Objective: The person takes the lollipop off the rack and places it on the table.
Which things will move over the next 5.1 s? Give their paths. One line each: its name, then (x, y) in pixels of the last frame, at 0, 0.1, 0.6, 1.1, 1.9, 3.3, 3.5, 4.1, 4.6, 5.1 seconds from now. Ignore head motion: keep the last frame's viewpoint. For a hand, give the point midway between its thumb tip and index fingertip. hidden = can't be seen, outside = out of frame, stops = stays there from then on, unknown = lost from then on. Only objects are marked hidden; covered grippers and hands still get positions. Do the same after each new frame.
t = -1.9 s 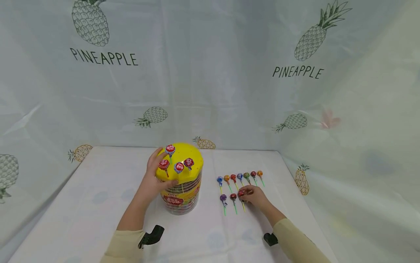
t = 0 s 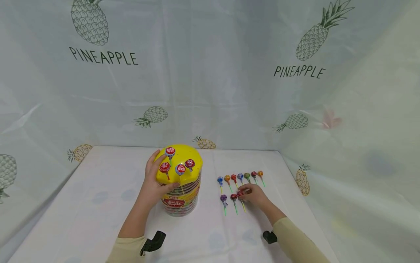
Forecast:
purple lollipop with yellow stick: (190, 164) (190, 164) (190, 164) (190, 164) (192, 162) (245, 181) (249, 184) (248, 191) (247, 193) (246, 194)
right hand: (241, 196) (242, 193) (230, 170) (205, 167) (189, 165) (245, 184) (250, 186) (249, 193) stops

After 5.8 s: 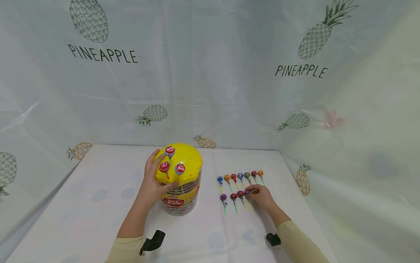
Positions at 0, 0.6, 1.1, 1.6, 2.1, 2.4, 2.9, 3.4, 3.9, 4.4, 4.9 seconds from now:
blue lollipop with yellow stick: (180, 169) (180, 169) (180, 169) (180, 169) (179, 170) (180, 169) (199, 167) (225, 175) (246, 181) (258, 186) (257, 191)
right hand: (249, 196) (245, 174) (217, 170) (193, 173) (181, 172) (179, 170) (199, 169) (227, 178) (248, 184) (260, 187) (259, 193)

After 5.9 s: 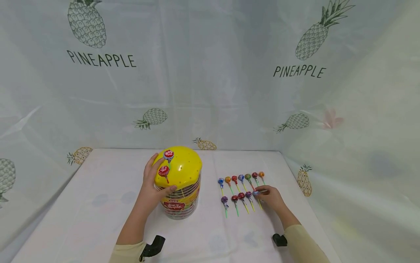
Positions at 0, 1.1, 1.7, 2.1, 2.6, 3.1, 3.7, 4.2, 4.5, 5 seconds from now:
lollipop jar with yellow rack lid: (178, 183) (179, 183) (182, 186) (184, 187) (185, 186) stops
red lollipop with red stick: (164, 172) (164, 172) (164, 172) (183, 177) (187, 177) (190, 174) (223, 168) (244, 173) (256, 177) (268, 184)
left hand: (171, 172) (167, 173) (173, 176) (180, 177) stops
right hand: (259, 195) (230, 180) (199, 180) (191, 177) (189, 175) (192, 173) (225, 167) (247, 175) (259, 178) (270, 184)

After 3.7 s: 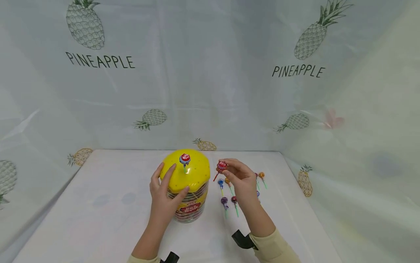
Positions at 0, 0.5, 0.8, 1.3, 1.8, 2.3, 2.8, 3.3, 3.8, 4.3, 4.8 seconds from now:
red lollipop with red stick: (221, 168) (243, 173) (255, 178) (268, 185) (267, 191) (264, 192) stops
right hand: (224, 168) (247, 175) (259, 179) (270, 184) (269, 192) (266, 194) (264, 195) (267, 192) (259, 171) (233, 164) (202, 165)

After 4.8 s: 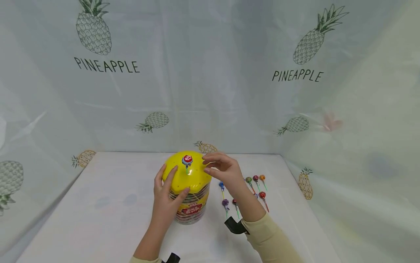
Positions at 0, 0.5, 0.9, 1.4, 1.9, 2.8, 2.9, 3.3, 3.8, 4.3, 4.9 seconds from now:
blue lollipop with green stick: (187, 161) (186, 160) (186, 158) (206, 158) (233, 163) (264, 176) (265, 179) (269, 188) (270, 192) stops
right hand: (204, 166) (188, 163) (187, 160) (207, 161) (234, 164) (266, 177) (268, 180) (271, 189) (274, 194) stops

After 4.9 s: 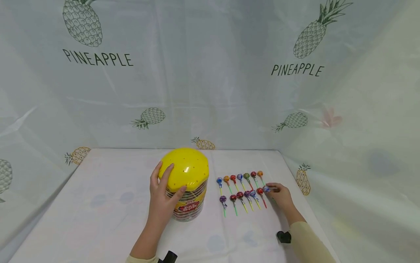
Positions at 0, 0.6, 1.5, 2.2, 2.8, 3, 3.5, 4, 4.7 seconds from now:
right hand: (270, 192) (270, 191) (271, 191) (271, 191) (267, 190) (262, 193) (260, 193) (263, 193) (255, 195)

